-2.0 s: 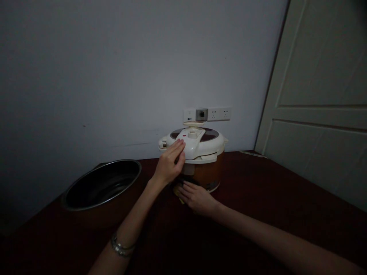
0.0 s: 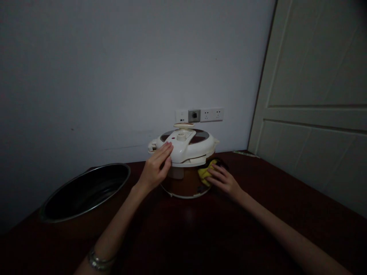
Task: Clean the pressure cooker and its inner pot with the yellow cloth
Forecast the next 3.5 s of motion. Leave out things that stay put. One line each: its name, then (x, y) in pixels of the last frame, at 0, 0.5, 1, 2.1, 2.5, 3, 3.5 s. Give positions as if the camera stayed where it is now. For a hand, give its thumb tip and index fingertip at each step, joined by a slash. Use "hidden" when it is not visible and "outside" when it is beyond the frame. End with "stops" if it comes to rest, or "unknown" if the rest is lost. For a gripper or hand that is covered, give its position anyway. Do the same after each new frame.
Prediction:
yellow cloth with black trim: (209, 172) (216, 170) (204, 176) (179, 176) (210, 216) (210, 203) (210, 203)
left hand: (170, 160)/(176, 146) (171, 160)/(176, 146) (154, 148)/(162, 145) (141, 153)/(145, 149) (134, 129)/(139, 126) (165, 90)/(170, 94) (159, 126)/(155, 130)
right hand: (212, 181)/(205, 178) (216, 172)/(217, 162) (210, 187)/(200, 182) (180, 188)/(169, 182) (215, 227)/(203, 220) (205, 171)/(197, 177) (220, 144)/(218, 151)

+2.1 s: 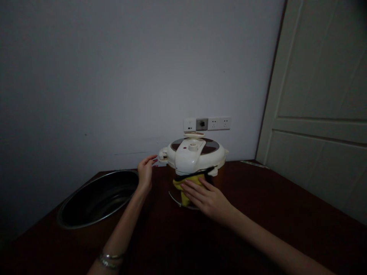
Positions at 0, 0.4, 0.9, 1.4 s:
yellow cloth with black trim: (192, 186) (224, 230) (224, 216) (224, 216)
left hand: (154, 161)/(157, 157) (153, 140)/(158, 137) (179, 101)/(183, 105) (170, 134)/(166, 138)
right hand: (195, 199)/(183, 193) (230, 243)/(217, 234) (220, 183)/(210, 188) (232, 155)/(230, 161)

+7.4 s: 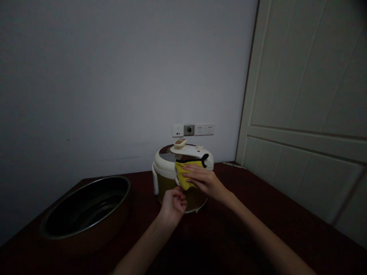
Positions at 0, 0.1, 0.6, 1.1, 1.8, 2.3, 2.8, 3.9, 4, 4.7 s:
yellow cloth with black trim: (190, 172) (196, 172) (182, 167) (184, 166) (199, 173) (168, 163) (170, 179) hidden hidden (227, 200)
left hand: (183, 195)/(179, 187) (183, 196)/(180, 186) (182, 197)/(180, 187) (183, 196)/(180, 187) (185, 197)/(182, 185) (208, 223)/(208, 220) (171, 198)/(182, 198) (175, 191)/(192, 180) (175, 190)/(192, 180) (173, 185)/(190, 176)
right hand: (189, 181)/(181, 175) (196, 181)/(188, 175) (177, 171)/(173, 166) (178, 178)/(173, 172) (198, 186)/(191, 180) (162, 180)/(160, 178) (166, 197)/(158, 195) unknown

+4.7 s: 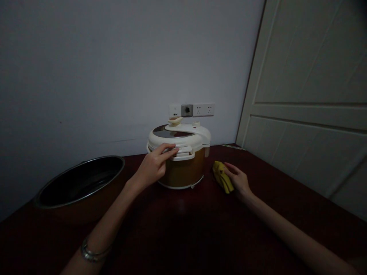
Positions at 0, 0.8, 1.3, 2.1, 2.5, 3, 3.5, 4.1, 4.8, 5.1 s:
yellow cloth with black trim: (222, 176) (200, 185) (217, 187) (172, 217) (192, 193) (184, 194) (189, 176) (197, 152) (201, 155) (199, 161)
left hand: (163, 160)/(181, 150) (167, 163)/(181, 151) (168, 163)/(181, 151) (168, 164)/(181, 150) (167, 165)/(180, 152) (166, 164)/(180, 152) (163, 161)/(179, 152) (145, 149)/(151, 138) (147, 145)/(150, 137) (147, 144)/(150, 137)
right hand: (222, 170)/(222, 165) (197, 180)/(197, 180) (214, 183)/(213, 182) (176, 212)/(170, 204) (197, 202)/(188, 198) (189, 200)/(181, 196) (153, 184)/(142, 187) (207, 164)/(201, 150) (206, 164)/(202, 151) (202, 168)/(200, 155)

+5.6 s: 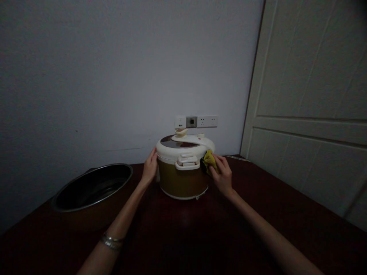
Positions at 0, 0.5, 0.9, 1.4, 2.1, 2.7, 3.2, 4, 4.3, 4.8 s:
yellow cloth with black trim: (209, 161) (208, 159) (205, 165) (204, 166) (202, 168) (205, 160) (201, 170) (216, 159) (209, 161) (201, 173)
left hand: (156, 153)/(158, 146) (159, 153)/(158, 146) (159, 152)/(157, 145) (189, 172)/(191, 154) stops
right hand: (211, 166)/(210, 154) (209, 167)/(206, 156) (209, 171)/(204, 161) unknown

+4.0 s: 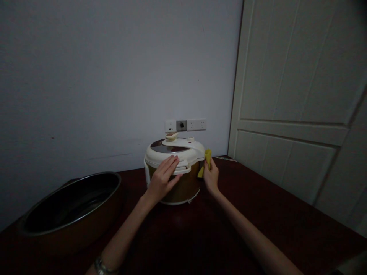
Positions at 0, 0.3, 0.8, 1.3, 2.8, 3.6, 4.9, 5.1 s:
yellow cloth with black trim: (206, 162) (200, 164) (192, 177) (192, 178) (173, 216) (146, 164) (165, 177) (187, 178)
left hand: (179, 175)/(181, 159) (179, 175)/(182, 159) (180, 174)/(182, 159) (157, 165)/(156, 149) (168, 205)/(164, 203) (152, 167)/(144, 159) (170, 188)/(172, 175) (188, 197)/(196, 183)
right hand: (205, 161)/(204, 156) (199, 172)/(202, 158) (193, 181)/(193, 164) (197, 191)/(190, 179) (190, 203)/(183, 200) (201, 201)/(198, 211) (199, 205)/(198, 216) (199, 206)/(199, 216)

